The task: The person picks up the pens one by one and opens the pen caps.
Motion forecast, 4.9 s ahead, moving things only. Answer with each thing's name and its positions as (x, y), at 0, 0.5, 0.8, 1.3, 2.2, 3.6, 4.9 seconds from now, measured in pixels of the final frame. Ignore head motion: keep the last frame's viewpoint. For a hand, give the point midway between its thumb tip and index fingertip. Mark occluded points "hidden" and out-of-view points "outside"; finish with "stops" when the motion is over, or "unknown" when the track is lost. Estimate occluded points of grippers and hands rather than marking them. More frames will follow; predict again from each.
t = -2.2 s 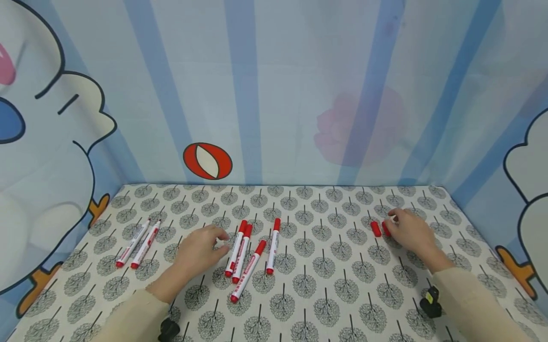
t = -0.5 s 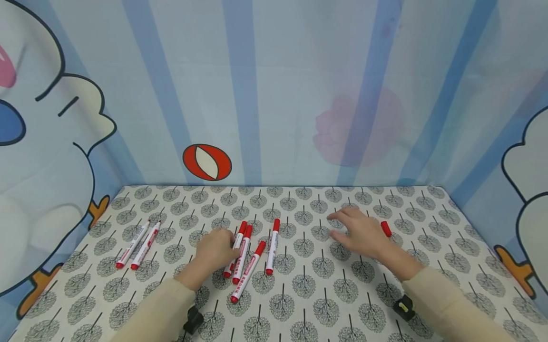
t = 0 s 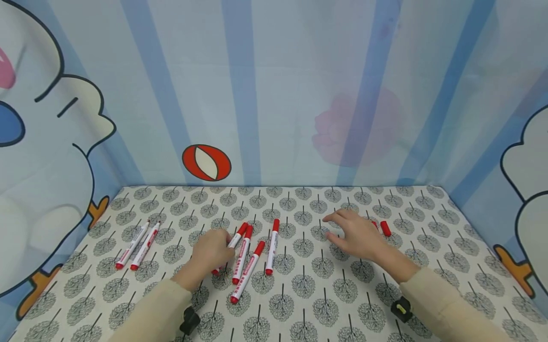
white marker with red print: (229, 252) (223, 246) (220, 242) (225, 235) (259, 235) (278, 240) (277, 237)
red marker cap: (243, 228) (243, 228) (243, 226) (251, 222) (286, 229) (307, 237) (307, 235)
left hand: (233, 245) (230, 241) (229, 236) (233, 229) (261, 230) (280, 235) (273, 233)
right hand: (320, 224) (319, 224) (319, 224) (317, 223) (306, 226) (297, 235) (298, 233)

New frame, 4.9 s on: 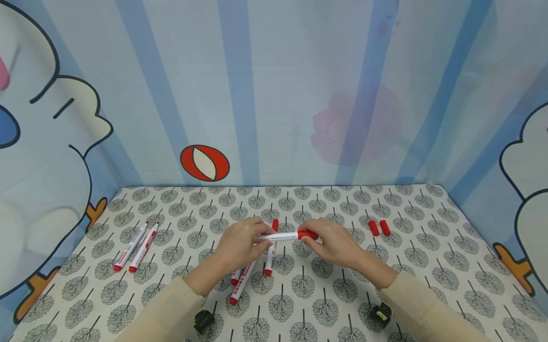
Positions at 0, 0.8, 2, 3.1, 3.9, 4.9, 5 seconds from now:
white marker with red print: (276, 237) (263, 230) (224, 229) (185, 233) (168, 241) (157, 246) (158, 246)
red marker cap: (307, 235) (319, 230) (323, 230) (333, 226) (336, 227) stops
left hand: (272, 233) (257, 228) (226, 227) (188, 232) (174, 241) (165, 251) (164, 250)
right hand: (298, 233) (309, 229) (314, 227) (324, 223) (327, 223) stops

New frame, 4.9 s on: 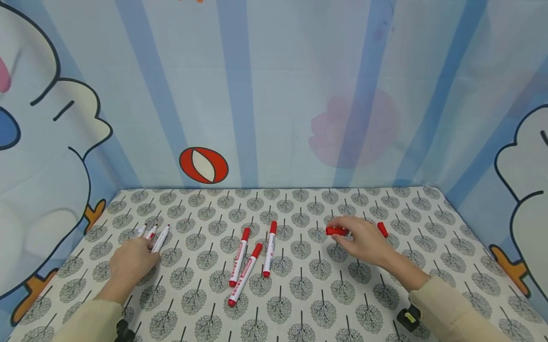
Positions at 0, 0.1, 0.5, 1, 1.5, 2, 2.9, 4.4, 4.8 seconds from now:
red marker cap: (335, 231) (335, 231) (335, 231) (334, 233) (339, 230) (343, 224) (362, 215) (396, 221) (395, 222)
left hand: (163, 252) (162, 251) (162, 247) (161, 248) (164, 243) (177, 236) (213, 236) (238, 243) (240, 243)
right hand: (325, 227) (326, 228) (325, 228) (325, 230) (329, 227) (333, 222) (352, 213) (384, 221) (383, 223)

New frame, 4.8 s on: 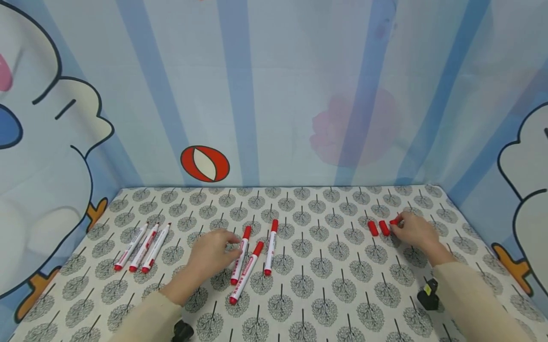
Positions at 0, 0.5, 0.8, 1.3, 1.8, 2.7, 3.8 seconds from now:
white marker with red print: (240, 260) (240, 260) (240, 260) (240, 260) (240, 260) (237, 259) (226, 244)
right hand: (385, 221) (384, 221) (385, 220) (382, 212) (364, 207) (333, 219) (323, 228)

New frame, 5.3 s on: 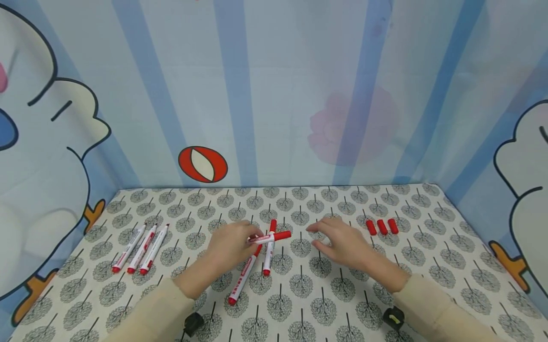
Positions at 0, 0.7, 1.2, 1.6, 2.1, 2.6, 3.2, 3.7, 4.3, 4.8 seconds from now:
white marker with red print: (255, 241) (270, 247) (273, 247) (274, 246) (275, 243) (276, 244) (276, 245) (276, 244) (254, 239) (255, 239)
red marker cap: (283, 236) (298, 245) (301, 245) (303, 244) (305, 241) (306, 243) (306, 242) (306, 243) (335, 240) (336, 233)
left hand: (261, 236) (273, 242) (276, 241) (277, 241) (273, 239) (274, 241) (275, 241) (274, 241) (250, 235) (250, 236)
right hand: (306, 232) (295, 237) (293, 242) (294, 242) (296, 239) (296, 241) (297, 239) (297, 239) (322, 236) (325, 231)

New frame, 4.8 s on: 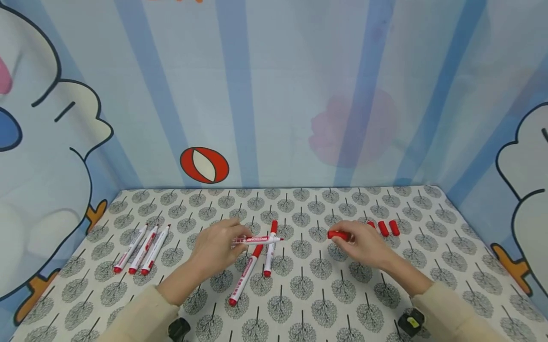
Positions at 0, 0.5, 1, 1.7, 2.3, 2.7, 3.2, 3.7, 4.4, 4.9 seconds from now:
white marker with red print: (256, 240) (249, 236) (229, 233) (203, 238) (178, 241) (170, 246) (168, 248) stops
left hand: (251, 237) (245, 235) (230, 231) (208, 234) (186, 237) (178, 243) (177, 246) (177, 251) (177, 248) (179, 236)

